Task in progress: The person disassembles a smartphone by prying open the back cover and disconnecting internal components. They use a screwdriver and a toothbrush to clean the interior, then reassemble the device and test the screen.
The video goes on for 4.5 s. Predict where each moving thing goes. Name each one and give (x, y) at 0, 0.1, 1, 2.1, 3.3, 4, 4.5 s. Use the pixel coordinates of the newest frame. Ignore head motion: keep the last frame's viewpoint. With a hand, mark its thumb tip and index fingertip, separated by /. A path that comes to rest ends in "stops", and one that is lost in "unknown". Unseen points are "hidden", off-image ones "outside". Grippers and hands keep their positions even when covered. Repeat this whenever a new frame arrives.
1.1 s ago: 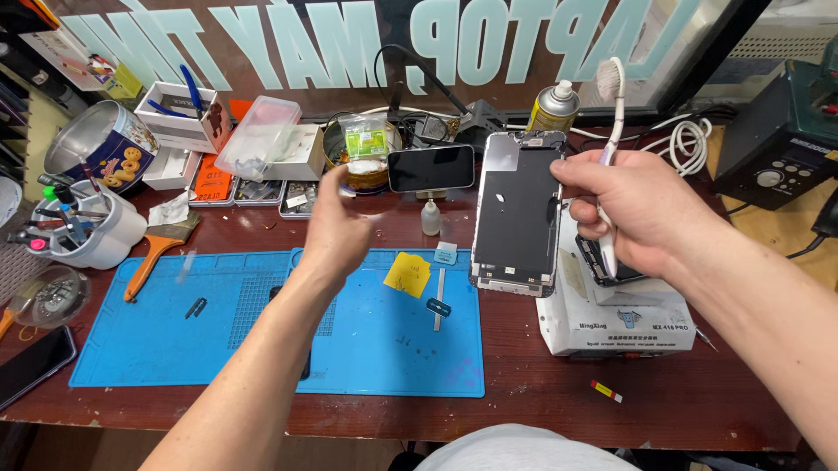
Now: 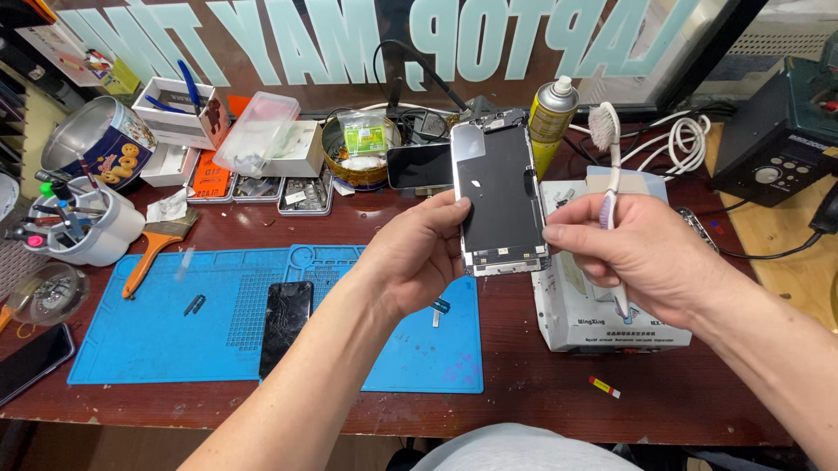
detached phone screen assembly: (498, 196) (499, 193) (365, 209) (204, 247) (560, 168) stops
white toothbrush: (609, 207) (611, 205) (454, 226) (469, 208) (747, 339) (722, 331) (754, 309)
left hand: (463, 197)/(490, 193) (463, 195)/(490, 192) (422, 213)/(427, 223) (237, 261)/(181, 256) (662, 270)/(633, 213) (652, 277)/(611, 230) (649, 278)/(608, 229)
right hand: (557, 232)/(551, 234) (560, 224)/(550, 230) (417, 244)/(425, 254) (478, 176)/(453, 203) (737, 325)/(745, 329) (708, 327)/(725, 316) (749, 233)/(743, 240)

